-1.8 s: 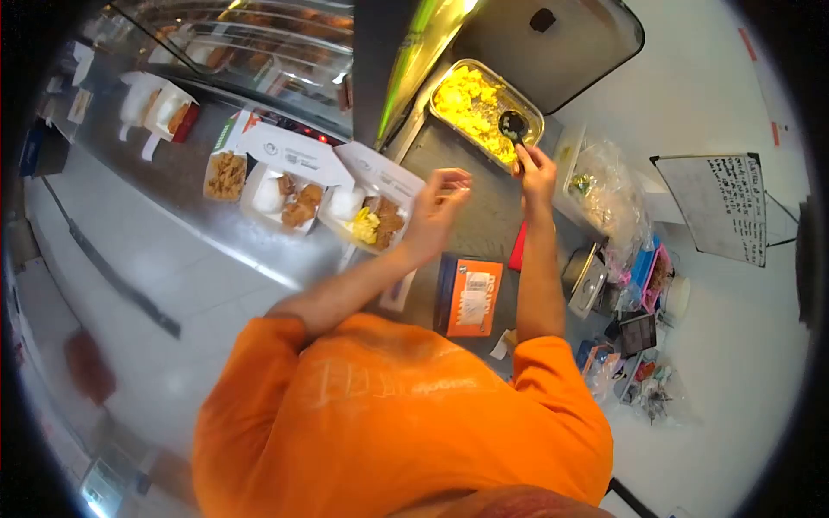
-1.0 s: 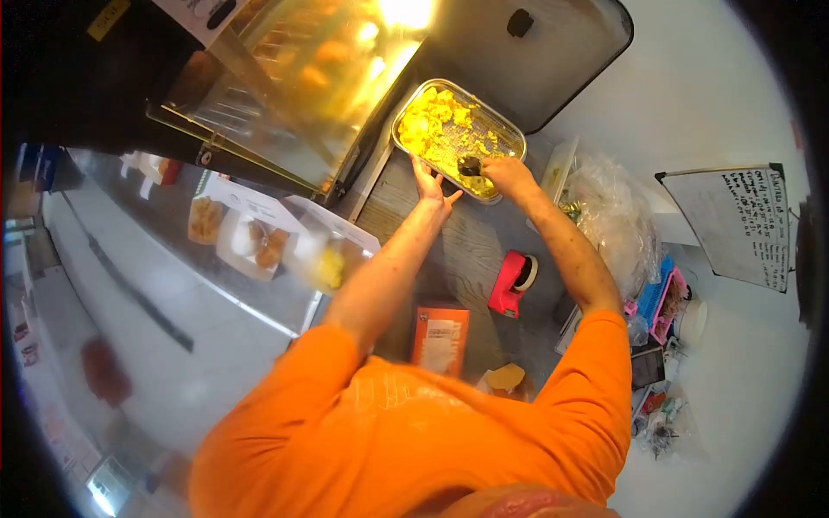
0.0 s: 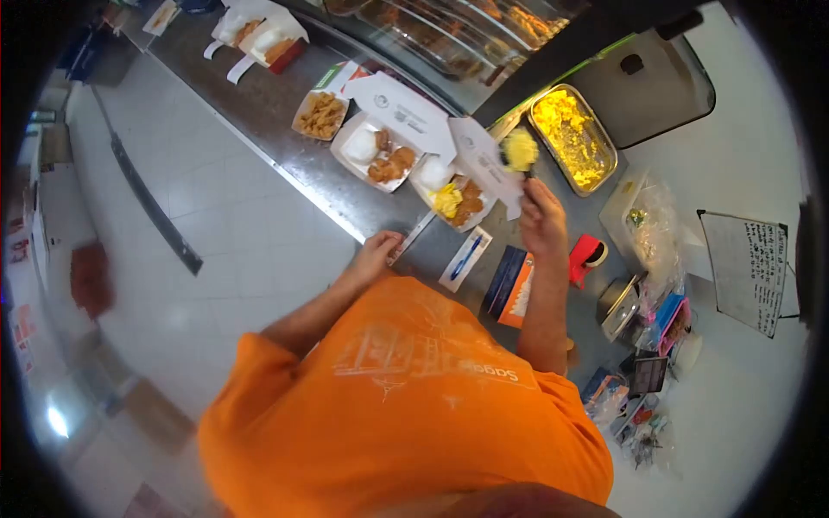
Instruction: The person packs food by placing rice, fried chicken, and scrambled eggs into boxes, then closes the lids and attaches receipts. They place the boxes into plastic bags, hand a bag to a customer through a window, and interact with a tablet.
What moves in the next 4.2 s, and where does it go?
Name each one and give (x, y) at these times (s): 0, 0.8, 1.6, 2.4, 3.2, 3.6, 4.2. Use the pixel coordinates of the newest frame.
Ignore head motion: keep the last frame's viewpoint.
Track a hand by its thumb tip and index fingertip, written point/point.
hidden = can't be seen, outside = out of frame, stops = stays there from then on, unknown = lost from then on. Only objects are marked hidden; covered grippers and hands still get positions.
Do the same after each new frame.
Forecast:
black slotted serving spoon: (522, 163) (519, 154) hidden (569, 153) stops
orange Mang Katsu meal box: (380, 146) (380, 146) (380, 146) (380, 146) (380, 146) (380, 146) (366, 137)
small green sauce packet: hidden hidden hidden (653, 201) (649, 245) (392, 157) (372, 136)
scoop of scrambled egg: (519, 149) (370, 167) stops
left hand: (399, 237)/(406, 238) (403, 272)/(414, 263) (450, 282)/(456, 267) (422, 283)/(422, 272) (488, 278)/(484, 255) (405, 168)/(398, 157) (323, 126)/(322, 129)
right hand: (533, 183)/(528, 180) (522, 185)/(520, 185) (663, 230)/(662, 228) (666, 199)/(666, 197) (647, 239)/(640, 239) (478, 175)/(475, 173) (412, 113)/(415, 88)

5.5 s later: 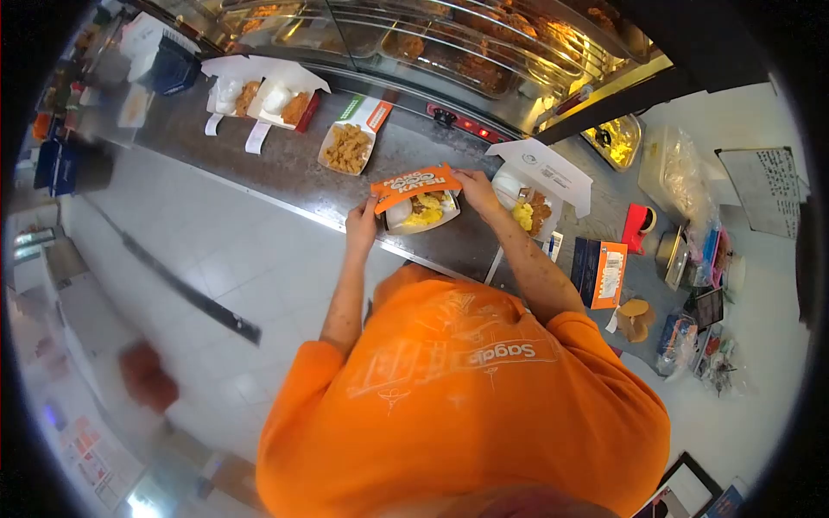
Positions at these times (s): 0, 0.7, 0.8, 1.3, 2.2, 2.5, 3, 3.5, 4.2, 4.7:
orange Mang Katsu meal box: (418, 202) (424, 197) (424, 195) (416, 188) (410, 173) stops
orange Mang Katsu meal box: (531, 201) (531, 201) (531, 201) (536, 193) (516, 206) (521, 208) (519, 212) (530, 216) (553, 232) (620, 264)
left hand: (377, 197)/(376, 202) (403, 229)/(423, 191) (405, 228)/(425, 196) (417, 220)/(426, 198) (501, 202)/(487, 184) (501, 194)/(486, 192) (488, 198)/(482, 179) (502, 237)/(526, 222) (516, 248)/(519, 218) (557, 260)/(573, 231)
right hand: (453, 172)/(449, 173) (458, 214)/(451, 197) (459, 215)/(455, 201) (497, 203)/(496, 188) (541, 218)/(547, 209) (560, 202)/(556, 196) (547, 215)/(559, 200) (548, 241)/(542, 223) (641, 247)/(638, 245) (640, 261)/(633, 262)

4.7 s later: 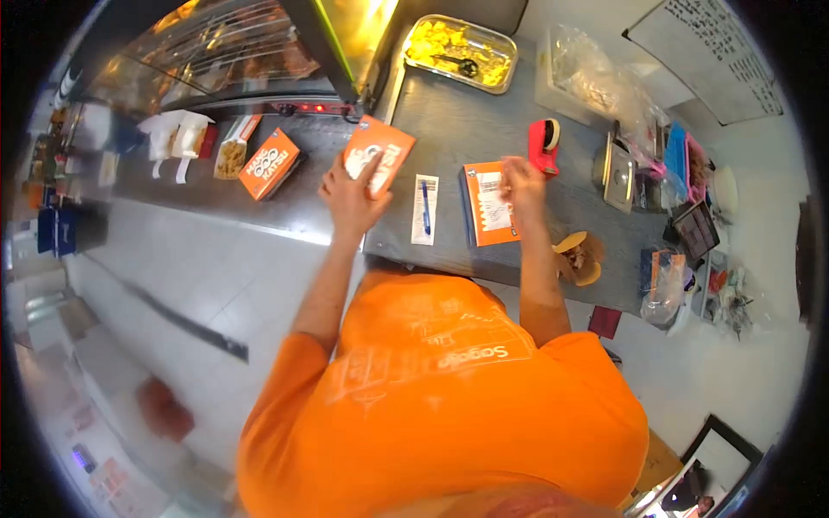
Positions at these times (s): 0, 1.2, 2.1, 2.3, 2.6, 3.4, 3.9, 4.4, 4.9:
orange Mang Katsu meal box: (269, 164) (275, 159) (353, 141) (403, 127) (410, 131) (340, 175) stops
orange Mang Katsu meal box: (377, 155) (297, 129) (297, 129) (297, 129) (344, 155) hidden hidden hidden hidden
white paper receipt: (425, 210) (425, 210) (425, 210) (425, 210) (425, 210) (425, 206) (330, 174) (338, 179) (343, 181)
left hand: (385, 193)/(380, 155) (276, 194)/(271, 157) (351, 163)/(347, 122) (412, 148)/(398, 117) (403, 131)/(406, 121) (427, 195)/(416, 175) (334, 166)/(312, 133) (337, 176)/(334, 162) (334, 176)/(332, 163)
right hand: (505, 164)/(498, 170) (555, 176)/(552, 176) (367, 150)/(383, 155) (418, 125)/(432, 116) (433, 131)/(410, 136) (559, 163)/(558, 165) (554, 175)/(551, 172) (396, 132)/(400, 140) (354, 150)/(372, 148)

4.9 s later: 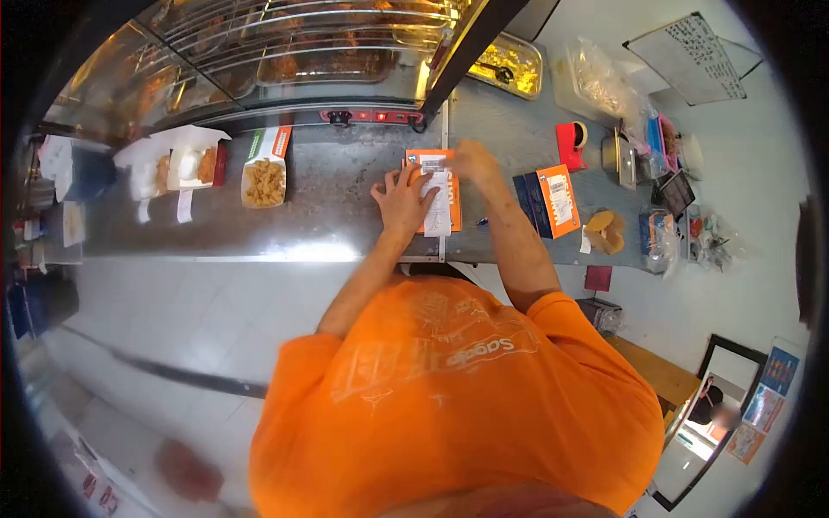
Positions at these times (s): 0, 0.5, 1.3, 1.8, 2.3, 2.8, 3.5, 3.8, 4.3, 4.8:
small fried snack carton: (264, 180) (264, 180) (264, 180) (264, 180) (264, 180) (264, 180) (292, 188) (283, 192) (292, 180) (312, 185)
left hand: (435, 192)/(428, 178) (435, 204)/(431, 184) (424, 223)/(418, 200) (430, 225)/(423, 198) (430, 224)/(423, 198) (417, 217)/(406, 192) (273, 159)/(258, 150) (253, 196)/(253, 173) (291, 186)/(302, 151) (303, 173)/(324, 176)
right hand: (444, 163)/(457, 160) (575, 132)/(578, 131) (583, 176)/(581, 176) (479, 223)/(476, 232) (444, 241)/(442, 248) (447, 238)/(460, 245) (284, 149)/(306, 133) (309, 171)/(300, 154) (303, 182)/(311, 169) (321, 193)/(318, 180)

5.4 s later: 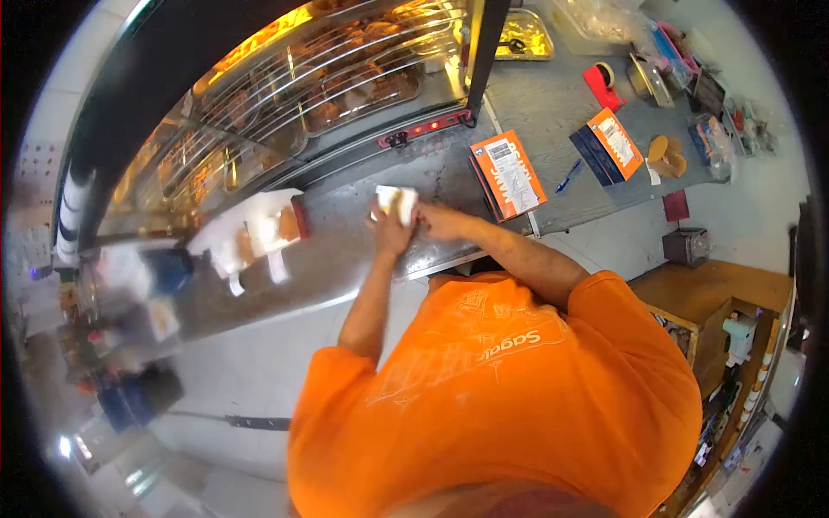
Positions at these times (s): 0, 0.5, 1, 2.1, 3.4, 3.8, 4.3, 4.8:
orange Mang Katsu meal box: (509, 175) (509, 175) (509, 175) (509, 175) (708, 175) (693, 140) stops
small fried snack carton: (396, 205) (424, 203) (416, 188) (521, 167) (712, 166) (703, 138) stops
left hand: (410, 214)/(396, 194) (444, 217)/(431, 195) (429, 204)/(411, 177) (533, 195)/(524, 153) (704, 149)/(706, 154) (699, 118)/(692, 112) (747, 128)/(745, 123) (760, 176)/(758, 170)
right hand: (420, 237)/(413, 223) (629, 84)/(626, 83) (621, 109)/(620, 112) (545, 162)/(546, 154) (723, 162)/(711, 154) (724, 162)/(719, 161) (740, 185)/(738, 188) (749, 183)/(746, 187)

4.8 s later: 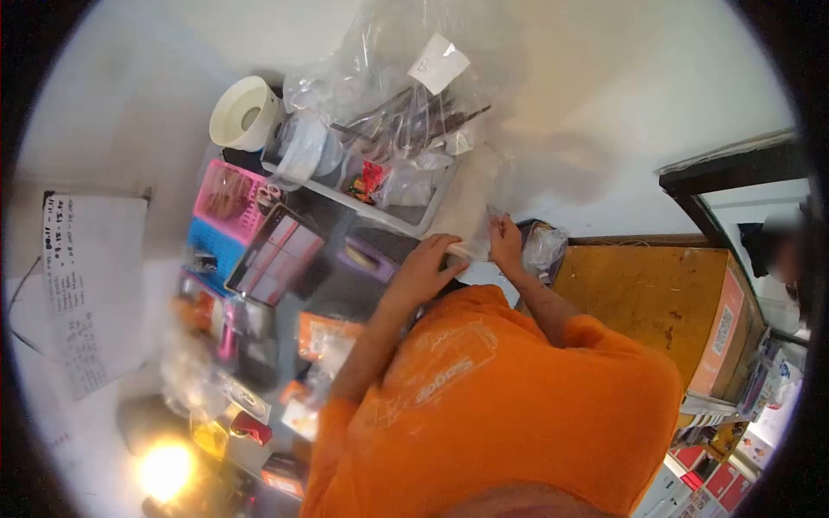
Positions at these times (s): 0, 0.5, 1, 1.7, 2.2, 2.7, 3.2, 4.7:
clear plastic carrier bag: (469, 207) (479, 189) (468, 185) (541, 379) (581, 488) (599, 436) (592, 409) (455, 473)
left hand: (464, 268)/(458, 242) (473, 259)/(463, 227) (392, 356)/(379, 337) (503, 462)/(514, 443) (568, 496)/(573, 493) (605, 446)/(607, 443) (594, 432)/(599, 431) outside
right hand: (493, 215)/(496, 221) (472, 204)/(470, 195) (486, 159)/(482, 158) (553, 486)/(564, 468) outside (615, 482)/(614, 481) (687, 444)/(700, 442) outside

